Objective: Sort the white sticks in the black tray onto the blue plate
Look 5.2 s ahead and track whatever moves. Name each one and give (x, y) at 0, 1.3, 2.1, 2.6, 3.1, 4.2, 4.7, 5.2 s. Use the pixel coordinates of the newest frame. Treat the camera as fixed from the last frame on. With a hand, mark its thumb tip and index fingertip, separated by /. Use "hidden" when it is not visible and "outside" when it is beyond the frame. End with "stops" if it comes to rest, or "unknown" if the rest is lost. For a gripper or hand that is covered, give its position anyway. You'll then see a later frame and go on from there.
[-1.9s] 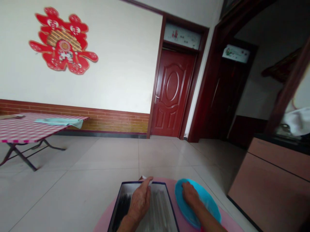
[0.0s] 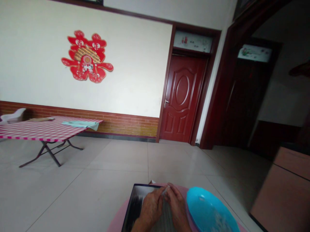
left hand: (162, 196)/(167, 187) (161, 194)/(165, 186) (161, 193)/(165, 187) (163, 197)/(168, 191) (162, 197)/(164, 203) (162, 198)/(165, 199) stops

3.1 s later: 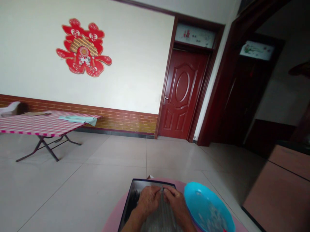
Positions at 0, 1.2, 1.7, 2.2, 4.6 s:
left hand: (160, 191)/(162, 198) (160, 193)/(163, 193) (160, 193)/(163, 194) (160, 194)/(163, 194) (166, 189)/(165, 183)

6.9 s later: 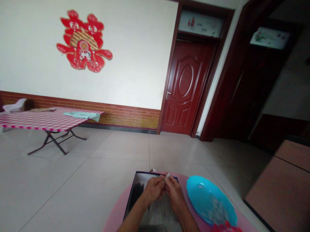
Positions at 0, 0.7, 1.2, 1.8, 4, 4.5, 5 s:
translucent white pen barrel: (167, 177) (152, 192) (164, 190) (161, 191) hidden hidden hidden
translucent white pen barrel: hidden hidden hidden hidden (150, 188) (150, 175) (147, 173)
left hand: (166, 181)/(166, 191) (155, 174)/(155, 180) (156, 201)/(159, 206) (146, 205)/(147, 210) (150, 195)/(148, 194) (150, 177)/(151, 182) (146, 173)/(147, 169)
right hand: (165, 177)/(163, 175) (152, 199)/(150, 197) (171, 180)/(169, 181) (164, 190)/(159, 188) (157, 197)/(155, 193) (155, 189)/(152, 188) (153, 201)/(151, 194)

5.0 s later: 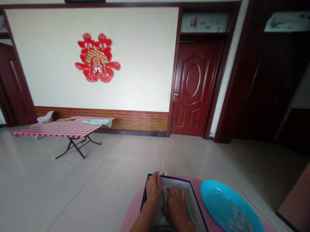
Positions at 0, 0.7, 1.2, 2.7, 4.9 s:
translucent white pen barrel: (158, 176) (162, 176) (165, 176) (159, 174) (172, 182)
thin black pen refill: (163, 197) (170, 173) (173, 178) hidden hidden
left hand: (157, 176)/(158, 173) (161, 177)/(161, 172) (165, 180)/(167, 177) (161, 173)/(161, 167) (175, 185)/(176, 182)
right hand: (166, 205)/(164, 198) (174, 184)/(170, 181) (182, 180)/(178, 177) (170, 190)/(164, 189) (231, 218)/(229, 220)

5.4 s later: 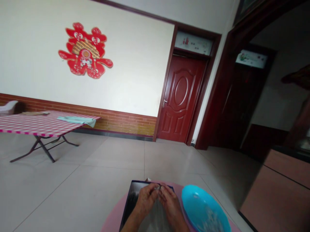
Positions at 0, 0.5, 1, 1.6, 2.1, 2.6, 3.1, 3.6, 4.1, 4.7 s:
bunch of translucent white sticks: (157, 216) (157, 216) (157, 216) (157, 216) (157, 216) (157, 216) (157, 216) (157, 216) (157, 216) (159, 199)
left hand: (159, 189)/(161, 189) (159, 192)/(163, 188) (155, 194)/(159, 196) (157, 194)/(160, 193) (155, 194)/(159, 194) (155, 195)/(158, 194) (155, 196)/(159, 195) (156, 191)/(159, 189) (158, 195)/(160, 193) (154, 182)/(155, 187)
right hand: (162, 186)/(161, 183) (162, 188)/(161, 185) (161, 190)/(158, 188) (161, 189)/(159, 196) (161, 190)/(159, 195) (161, 191)/(159, 197) (162, 191)/(159, 198) (165, 187)/(162, 185) (164, 188)/(161, 193) (167, 185)/(165, 193)

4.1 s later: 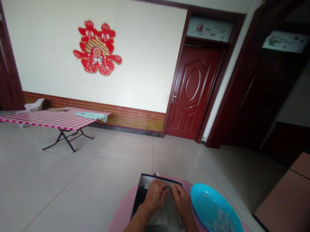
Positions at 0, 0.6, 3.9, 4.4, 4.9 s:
bunch of translucent white sticks: (168, 208) (168, 196) (169, 211) stops
left hand: (166, 190)/(169, 188) (163, 178)/(163, 182) (169, 190)/(175, 185) stops
right hand: (173, 185)/(170, 189) (176, 182)/(173, 190) (174, 185)/(173, 185) (174, 187)/(172, 183) (172, 187)/(169, 184)

